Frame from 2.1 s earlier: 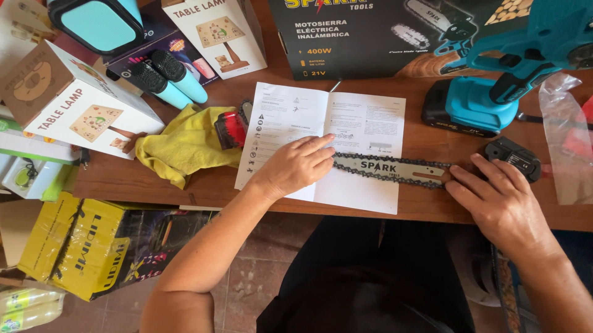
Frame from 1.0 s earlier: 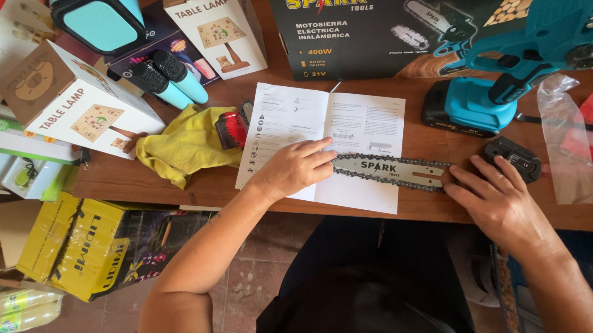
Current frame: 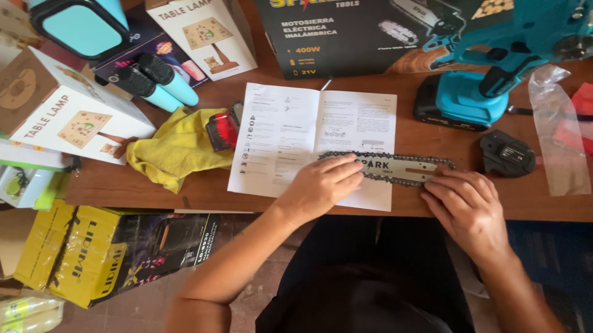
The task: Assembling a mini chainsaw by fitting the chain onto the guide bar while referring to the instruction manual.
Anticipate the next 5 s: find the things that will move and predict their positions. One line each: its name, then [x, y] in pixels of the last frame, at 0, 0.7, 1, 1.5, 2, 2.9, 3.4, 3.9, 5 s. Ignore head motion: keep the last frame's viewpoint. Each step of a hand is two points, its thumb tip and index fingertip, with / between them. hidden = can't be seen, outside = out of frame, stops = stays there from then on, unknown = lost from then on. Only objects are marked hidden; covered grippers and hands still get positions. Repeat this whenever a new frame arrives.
left hand: [354, 183]/[361, 178] [355, 177]/[370, 171] [357, 177]/[369, 170] [352, 171]/[360, 163] [319, 166]/[321, 155] [326, 157]/[321, 142] [324, 160]/[315, 148] [329, 174]/[327, 167] [313, 185]/[316, 176]
right hand: [424, 193]/[427, 185] [444, 191]/[434, 188] [446, 190]/[437, 185] [429, 189]/[432, 178] [362, 185]/[349, 172] [372, 185]/[353, 167] [371, 185]/[353, 168] [367, 188]/[348, 175] [366, 190]/[347, 175]

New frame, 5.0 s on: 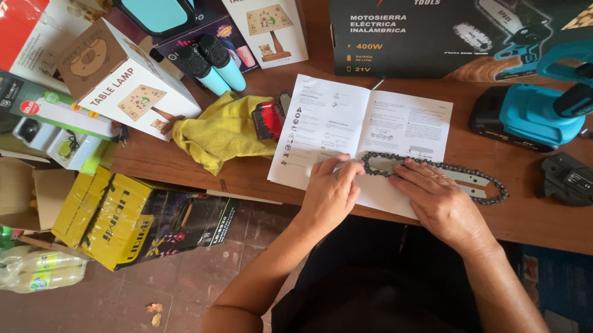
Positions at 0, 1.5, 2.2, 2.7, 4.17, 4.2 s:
left hand: [353, 182]/[359, 173] [369, 166]/[368, 159] [370, 166]/[366, 164] [385, 176]/[391, 173] [370, 175]/[392, 171] [368, 175]/[391, 171]
right hand: [409, 194]/[392, 176] [409, 190]/[392, 177] [403, 193]/[387, 182] [403, 190]/[388, 180] [477, 211]/[471, 195] [478, 209]/[474, 193]

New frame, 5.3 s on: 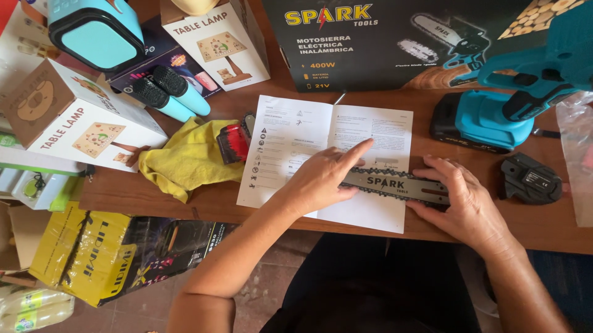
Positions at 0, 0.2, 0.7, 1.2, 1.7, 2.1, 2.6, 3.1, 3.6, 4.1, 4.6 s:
silver SPARK guide bar: [391, 185] [391, 185] [392, 184] [391, 185] [396, 186] [397, 185] [395, 184] [399, 185] [403, 186] stops
dark metal saw chain loop: [395, 173] [395, 173] [395, 173] [396, 174] [402, 175] [409, 175] [413, 175] [416, 177] [425, 178] [424, 179] [429, 181]
left hand: [354, 191]/[371, 142] [366, 195]/[382, 144] [365, 194]/[390, 147] [378, 196]/[402, 150] [393, 204]/[418, 150] [399, 200]/[426, 153] [403, 204]/[432, 152] [404, 205]/[435, 154] [421, 208]/[449, 158] [426, 206]/[456, 161] [429, 209]/[456, 160]
right hand: [411, 204]/[430, 160] [411, 204]/[430, 158] [409, 204]/[427, 159] [408, 203]/[425, 158] [411, 209]/[433, 161] [435, 215]/[466, 163] [435, 219]/[468, 168] [431, 214]/[454, 163] [444, 213]/[473, 163] [447, 210]/[472, 164] [437, 215]/[466, 157]

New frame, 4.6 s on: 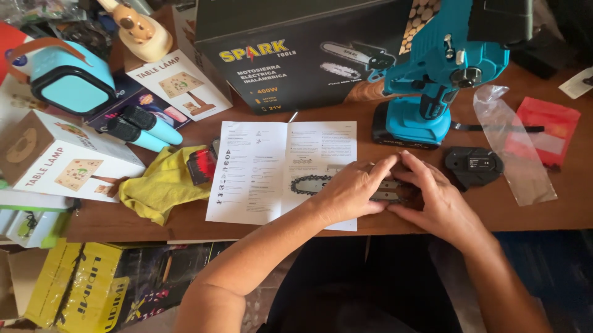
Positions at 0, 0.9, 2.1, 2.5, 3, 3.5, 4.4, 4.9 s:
silver SPARK guide bar: [359, 187] [343, 194] [346, 193] [346, 193] [345, 194] stops
dark metal saw chain loop: [380, 179] [348, 184] [351, 182] [350, 183] [349, 184] [350, 184] [350, 185] [348, 191]
left hand: [386, 205]/[398, 157] [316, 208]/[319, 154] [310, 188]/[317, 179] [309, 185]/[316, 184] [305, 186]/[319, 183] [308, 184]/[318, 183] [307, 185]/[316, 186] [307, 195]/[316, 193]
right hand: [392, 208]/[404, 153] [390, 208]/[388, 153] [395, 208]/[393, 162] [397, 207]/[394, 166] [397, 205]/[393, 169] [397, 205]/[394, 171] [395, 205]/[394, 173] [393, 205]/[381, 185]

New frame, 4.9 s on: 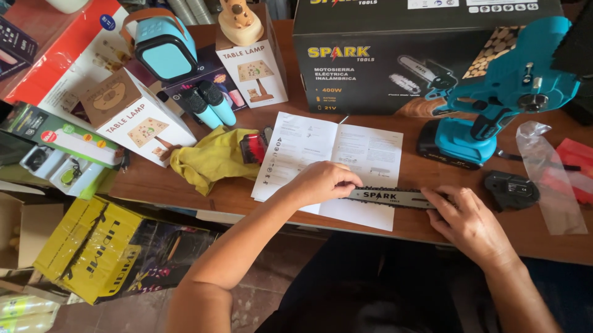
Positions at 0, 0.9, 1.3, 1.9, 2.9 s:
left hand: [352, 187]/[360, 187] [337, 188]/[341, 184] [337, 184]/[340, 182] [338, 190]/[343, 181] [351, 193]/[355, 181]

